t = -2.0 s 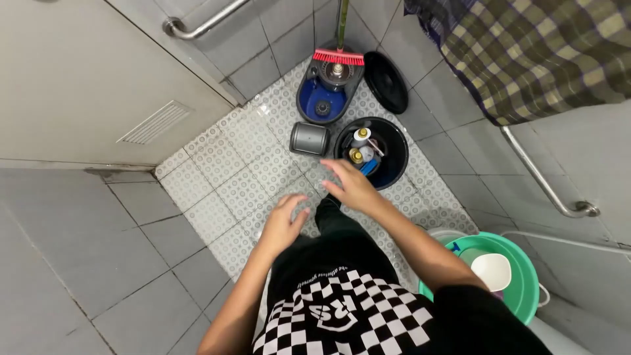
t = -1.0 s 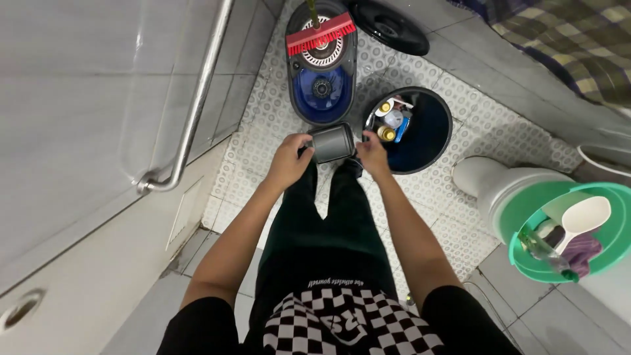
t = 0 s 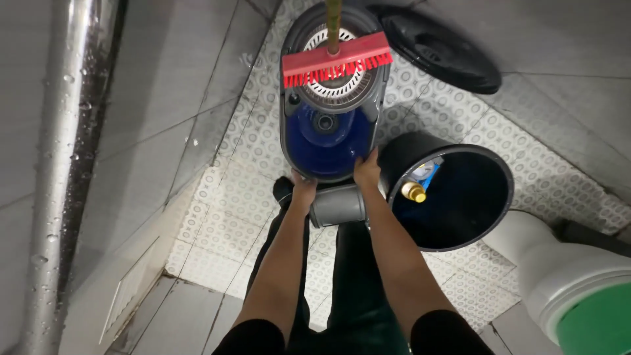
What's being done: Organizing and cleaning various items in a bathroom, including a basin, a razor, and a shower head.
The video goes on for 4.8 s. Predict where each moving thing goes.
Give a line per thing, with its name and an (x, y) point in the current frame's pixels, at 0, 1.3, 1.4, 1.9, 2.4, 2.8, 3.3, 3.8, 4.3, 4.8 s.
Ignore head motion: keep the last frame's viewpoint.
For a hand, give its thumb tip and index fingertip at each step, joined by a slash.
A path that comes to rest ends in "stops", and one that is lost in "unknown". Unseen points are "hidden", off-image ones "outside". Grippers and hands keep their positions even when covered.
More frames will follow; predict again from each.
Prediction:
blue and grey spin mop bucket: (330, 104) (298, 85) (301, 78) stops
round black lid: (439, 49) (423, 93) (450, 96) (450, 96) (467, 107) (524, 216) outside outside outside outside
left hand: (314, 178)/(293, 165) (299, 164)/(292, 154) (309, 170)/(305, 161) (399, 170)/(400, 162) (379, 183)/(380, 178) (425, 259)/(427, 232) outside outside outside outside
right hand: (358, 158)/(379, 145) (401, 118)/(410, 104) (416, 123)/(418, 113) (488, 123)/(504, 114) (472, 98)/(473, 102) (483, 269)/(495, 270) outside outside outside outside

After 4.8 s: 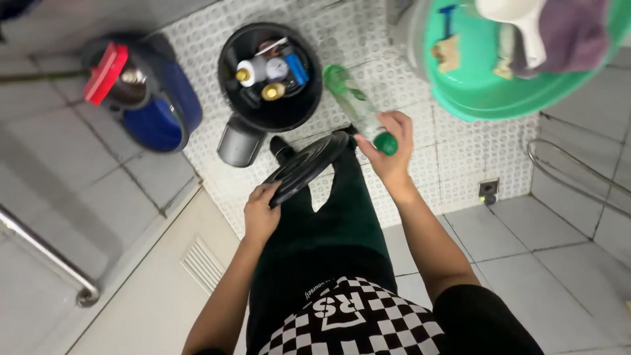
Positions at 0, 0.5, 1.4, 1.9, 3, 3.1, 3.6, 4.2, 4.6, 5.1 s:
round black lid: (308, 168) (264, 177) (290, 156) (360, 140) (288, 171) (278, 176) (284, 166) (370, 126) (368, 123) (283, 164)
clear bottle with green cap: (359, 108) (292, 112) (303, 84) stops
crumpled beige scrap: (447, 53) (447, 53) (447, 53) (452, 48) (311, 120) (301, 115) (313, 99) (334, 75) (334, 75) hidden
blue razor: (448, 19) (448, 19) (448, 19) (448, 19) (448, 19) (448, 19) (448, 19) (455, 28) (458, 25) (301, 151)
left hand: (275, 204)/(280, 182) (240, 210)/(239, 191) (267, 186)/(268, 168) (337, 169)/(341, 150) (269, 204)/(266, 188) (260, 210)/(256, 194) (263, 200)/(262, 184) (352, 157)/(350, 140) (353, 154)/(350, 138) (264, 216)/(255, 201)
right hand: (357, 136)/(379, 115) (292, 128)/(283, 111) (338, 116)/(340, 105) (454, 62)/(462, 51) (316, 120)/(321, 119) (304, 116)/(309, 114) (334, 121)/(336, 114) (447, 52)/(458, 44) (452, 48)/(459, 48) (317, 157)/(316, 149)

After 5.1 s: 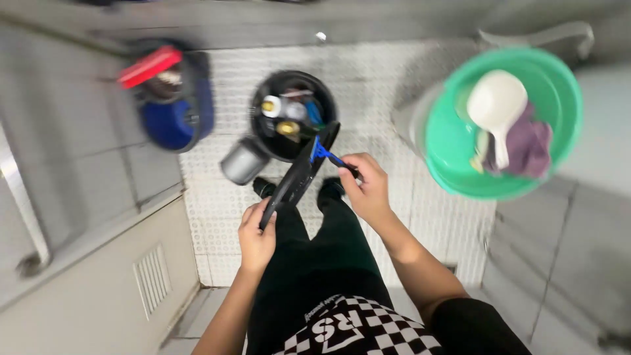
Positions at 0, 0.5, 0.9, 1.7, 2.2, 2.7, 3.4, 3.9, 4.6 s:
round black lid: (299, 176) (118, 203) (58, 189) outside outside outside (6, 112) (218, 169) (281, 117)
blue razor: (333, 159) (37, 184) outside hidden hidden hidden hidden hidden hidden
left hand: (271, 213)/(268, 198) (81, 260)/(65, 247) (12, 250)/outside outside outside outside outside (176, 207)/(187, 184) (241, 156)/(247, 132)
right hand: (341, 169)/(342, 162) (53, 202)/(39, 186) outside unknown

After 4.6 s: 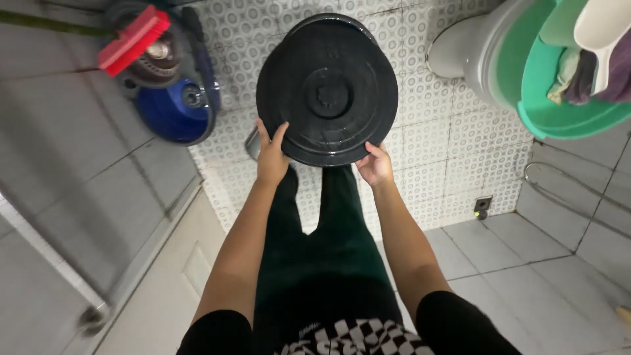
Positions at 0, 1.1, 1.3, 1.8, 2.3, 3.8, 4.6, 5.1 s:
round black lid: (327, 93) (319, 68) (303, 87) (153, 146) (120, 153) (136, 145) stops
black bucket: (328, 22) (323, 71) (307, 89) (174, 140) (150, 143) hidden hidden hidden
small grey trash bin: (254, 144) (254, 144) (254, 144) (254, 144) (254, 144) (270, 144) (201, 170) (201, 170)
left hand: (283, 152)/(287, 122) (281, 108)/(278, 99) (269, 141)/(262, 128) (169, 208)/(157, 199) (139, 206)/(126, 197) (270, 174)/(261, 174) (211, 199)/(195, 198) (298, 238)/(298, 231)
right hand: (367, 142)/(368, 127) (374, 87)/(377, 73) (371, 102)/(374, 82) (239, 122)/(228, 99) (195, 116)/(185, 95) (284, 135)/(291, 127) (221, 173)/(231, 162) (291, 208)/(289, 196)

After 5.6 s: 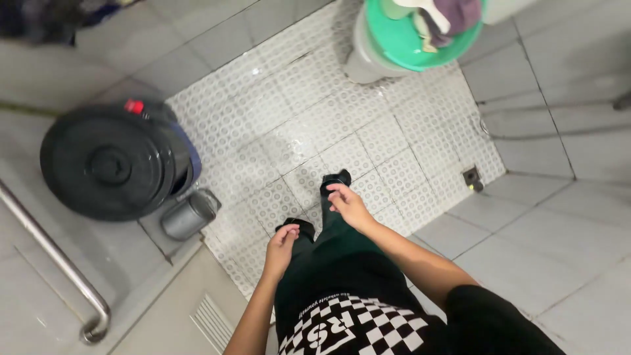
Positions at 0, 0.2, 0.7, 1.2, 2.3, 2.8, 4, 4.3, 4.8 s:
green plastic basin: (429, 30) (429, 30) (429, 30) (429, 30) (417, 14) (414, 18) (249, 133) (194, 142) (143, 153)
white water dipper: (419, 6) (419, 6) (419, 6) (419, 6) outside outside (215, 135) (163, 145) (129, 167)
left hand: (293, 231)/(298, 227) (322, 216)/(325, 213) (405, 150)/(405, 147) (427, 83)/(427, 83) (411, 59)/(398, 67) (399, 70)/(387, 69) (307, 211)/(298, 212) (261, 211)/(251, 212) (215, 198)/(208, 202)
right hand: (333, 196)/(329, 189) (358, 190)/(354, 180) (453, 140)/(452, 128) (453, 101)/(453, 91) (432, 28)/(435, 16) (471, 5)/outside (291, 128)/(268, 121) (222, 137)/(198, 137) (149, 141)/(125, 147)

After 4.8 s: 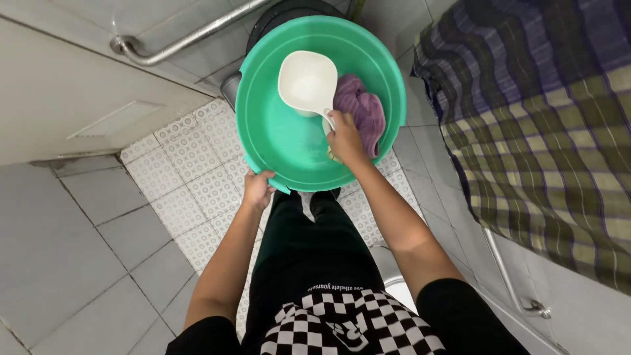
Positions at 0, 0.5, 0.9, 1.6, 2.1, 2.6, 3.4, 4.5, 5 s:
green plastic basin: (320, 104) (318, 82) (312, 73) (305, 79) stops
white water dipper: (308, 84) (316, 88) (316, 82) (315, 99) (349, 95) (352, 38) outside outside outside
left hand: (273, 172)/(269, 163) (269, 148)/(266, 138) (264, 132)/(265, 130) (295, 132)/(292, 107) (320, 143)/(318, 140) (297, 68)/(309, 61) outside outside outside
right hand: (332, 131)/(329, 112) (342, 132)/(337, 112) (339, 126)/(336, 106) (364, 141)/(359, 122) (405, 146)/(442, 98) outside unknown

